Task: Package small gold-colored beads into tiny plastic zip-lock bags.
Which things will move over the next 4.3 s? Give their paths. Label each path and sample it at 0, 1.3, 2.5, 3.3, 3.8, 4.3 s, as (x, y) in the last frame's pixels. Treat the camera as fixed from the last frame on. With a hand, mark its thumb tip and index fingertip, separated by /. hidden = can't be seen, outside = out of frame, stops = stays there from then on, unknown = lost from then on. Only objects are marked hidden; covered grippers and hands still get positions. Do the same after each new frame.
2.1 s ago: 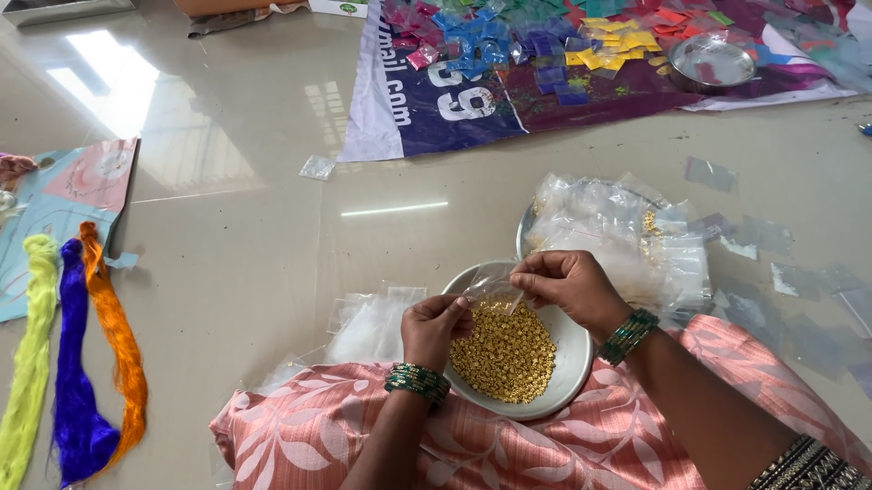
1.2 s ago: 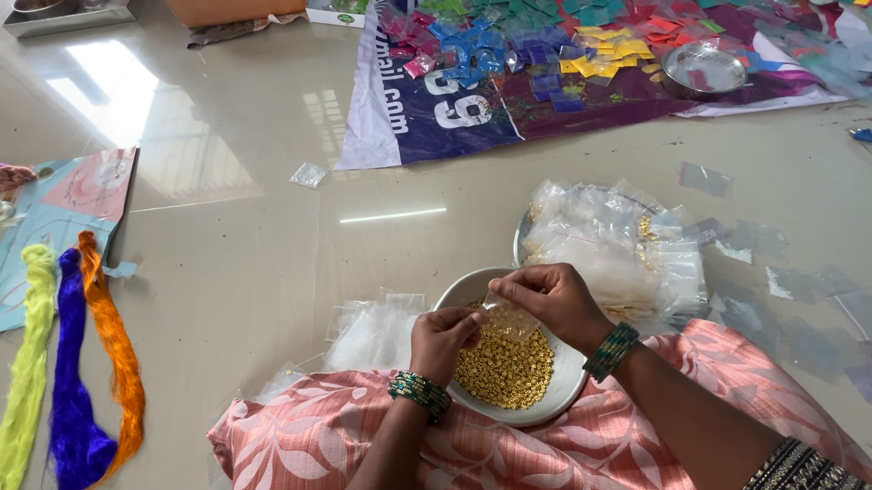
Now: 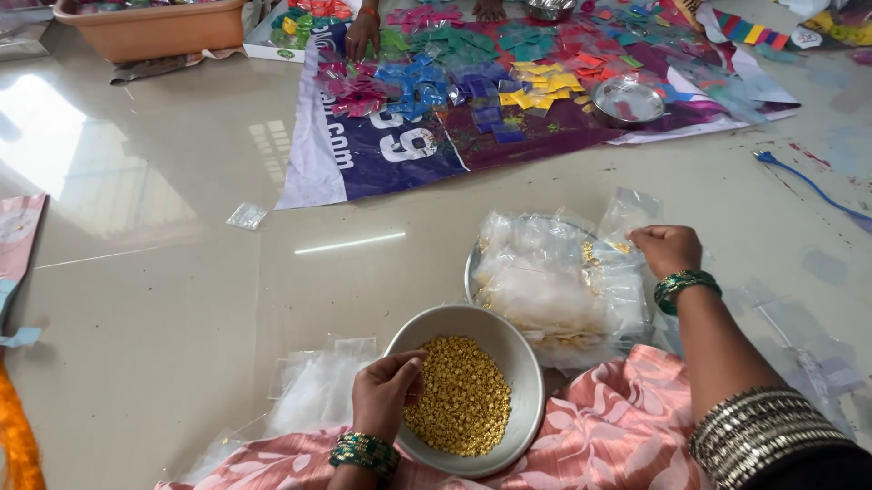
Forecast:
small clear zip-lock bag: (623, 226) hidden (598, 270) stops
small clear zip-lock bag: hidden hidden (341, 355) (429, 404) (416, 343) (417, 332)
left hand: (414, 358)/(423, 354) (373, 412)/(356, 377) (326, 340)/(326, 335) (423, 367)/(412, 376) (417, 356)/(424, 348) (415, 356)/(394, 365)
right hand: (632, 234)/(637, 237) (551, 263)/(565, 240) (465, 380)/(465, 354) (433, 382)/(424, 383) (448, 328)/(431, 334) (456, 421)/(458, 391)

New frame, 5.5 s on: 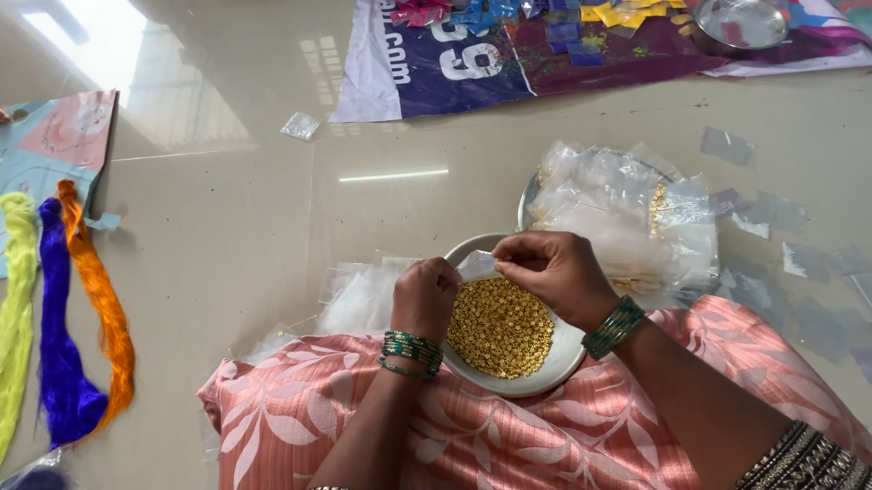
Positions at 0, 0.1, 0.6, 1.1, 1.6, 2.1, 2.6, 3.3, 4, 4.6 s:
small clear zip-lock bag: (476, 267) (474, 268) (476, 270) (497, 270) (689, 203) (679, 213) stops
small clear zip-lock bag: hidden hidden hidden hidden hidden hidden hidden hidden (398, 279) (465, 297)
left hand: (452, 279)/(453, 277) (451, 279)/(453, 277) (460, 283)/(456, 273) (459, 284)/(455, 268) (432, 278)/(429, 262) (382, 276)/(375, 268) (419, 335)/(398, 303) (415, 309)/(397, 282) (383, 259)/(390, 258) (450, 279)/(447, 290)
right hand: (500, 267)/(494, 255) (496, 269)/(492, 256) (512, 257)/(499, 242) (519, 257)/(515, 253) (714, 208)/(719, 202) (691, 229)/(705, 213) (695, 199)/(697, 193) (517, 287)/(513, 273) (521, 295)/(515, 283) (478, 319)/(469, 290)

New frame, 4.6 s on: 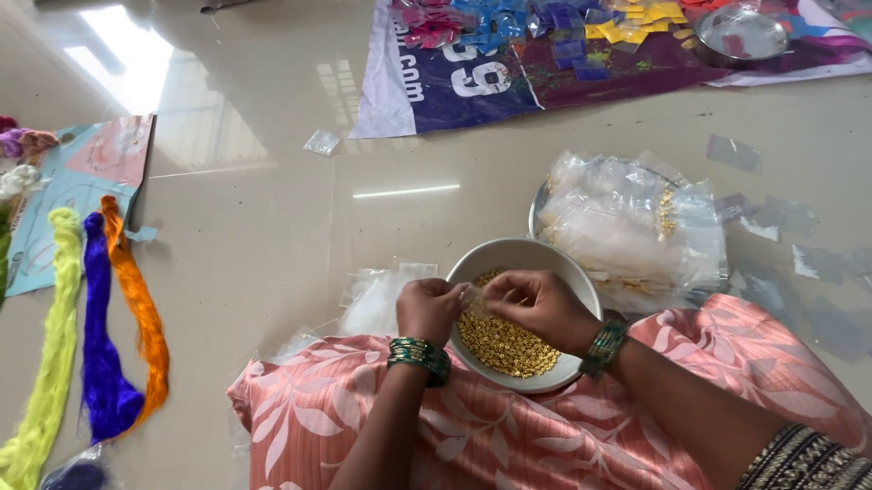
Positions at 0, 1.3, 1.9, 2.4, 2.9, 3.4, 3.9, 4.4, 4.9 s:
small clear zip-lock bag: (476, 302) (470, 279) (482, 288) (485, 290) (489, 289) (503, 278) (513, 297) (489, 273) (680, 213)
left hand: (461, 285)/(458, 296) (474, 293)/(457, 297) (479, 302)/(470, 299) (479, 303)/(471, 300) (483, 297)/(486, 294) (479, 296)/(478, 292) (488, 308)/(488, 305) (461, 287)/(466, 292) (445, 282)/(449, 278)
right hand: (490, 323)/(480, 295) (513, 359)/(509, 355) (500, 280)/(495, 268) (499, 276)/(494, 267) (501, 282)/(497, 265) (512, 258)/(518, 263) (510, 262)/(505, 263) (523, 261)/(518, 259) (701, 212)/(707, 215)

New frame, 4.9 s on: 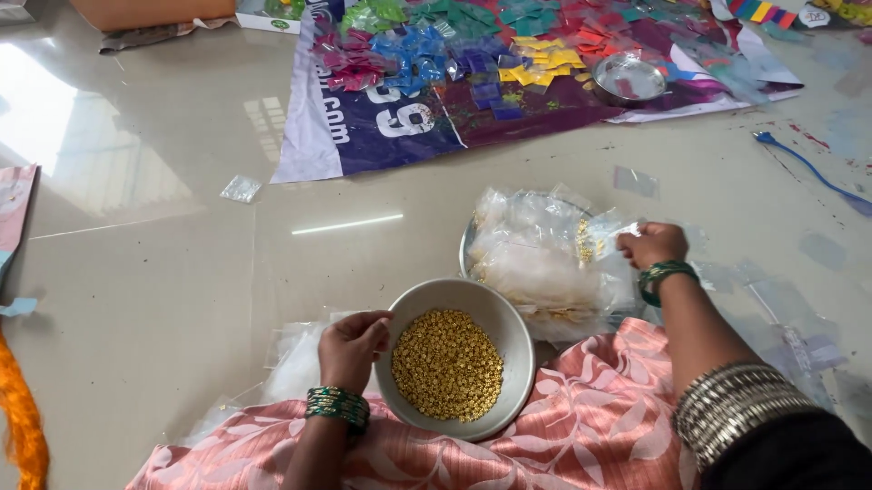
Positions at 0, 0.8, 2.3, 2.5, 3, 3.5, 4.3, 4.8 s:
small clear zip-lock bag: hidden hidden (351, 335) (348, 327) (414, 328) (425, 330) (412, 328) (415, 333)
left hand: (383, 321)/(388, 316) (375, 376)/(356, 349) (356, 336)/(353, 332) (341, 326)/(328, 327) (388, 317)/(386, 324) (412, 337)/(410, 326) (399, 348)/(386, 346) (406, 355)/(395, 350)
right hand: (622, 234)/(627, 236) (619, 228)/(623, 222) (461, 326)/(458, 315) (460, 336)/(458, 321) (440, 318)/(423, 305) (451, 333)/(443, 338) (452, 336)/(449, 333) (439, 320)/(431, 308)

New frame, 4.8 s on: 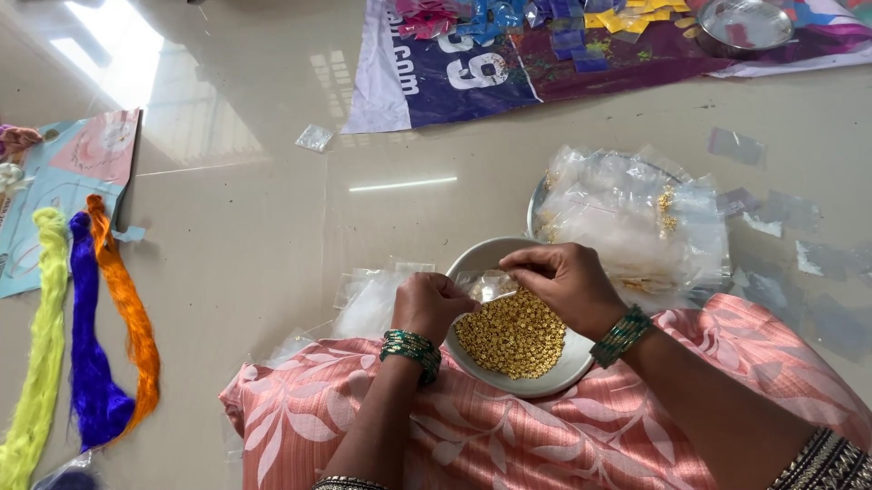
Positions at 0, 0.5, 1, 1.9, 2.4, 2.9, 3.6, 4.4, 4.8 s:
small clear zip-lock bag: (486, 286) (489, 283) (493, 288) (718, 199) (702, 217) (702, 217) (697, 216) stops
small clear zip-lock bag: hidden hidden hidden hidden hidden hidden hidden (418, 281) (447, 272)
left hand: (475, 307)/(463, 301) (473, 302)/(462, 297) (468, 295)/(467, 276) (425, 268)/(430, 261) (382, 281)/(381, 278) (426, 333)/(404, 311) (422, 309)/(416, 303) (403, 266)/(403, 271) (436, 261)/(442, 266)
right hand: (513, 274)/(505, 262) (520, 266)/(510, 252) (513, 269)/(510, 264) (741, 208)/(742, 206) (706, 243)/(735, 239) (736, 230)/(747, 229) (725, 221)/(737, 222) (707, 220)/(725, 211) (485, 312)/(481, 263)

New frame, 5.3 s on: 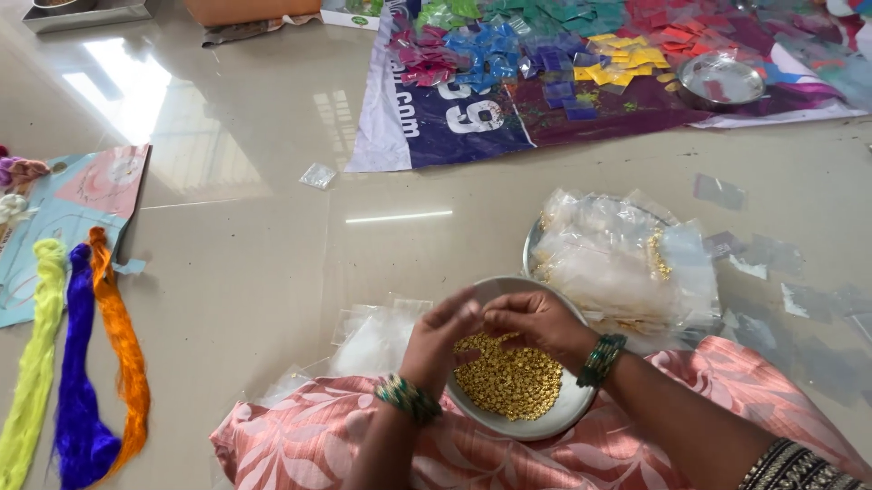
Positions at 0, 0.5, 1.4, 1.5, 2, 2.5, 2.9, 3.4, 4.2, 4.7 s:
left hand: (465, 301)/(470, 294) (469, 324)/(466, 332) (466, 334)/(457, 335) (467, 336)/(455, 336) (474, 342)/(460, 344) (480, 352)/(470, 346) (477, 345)/(467, 341) (482, 351)/(472, 344) (483, 353)/(475, 344) (469, 328)/(474, 330)
right hand: (496, 316)/(485, 317) (502, 382)/(511, 358) (508, 361)/(499, 370) (513, 355)/(502, 359) (499, 318)/(490, 312) (501, 310)/(492, 303) (497, 320)/(489, 315) (495, 321)/(488, 316) (495, 327)/(489, 315) (524, 339)/(517, 319)

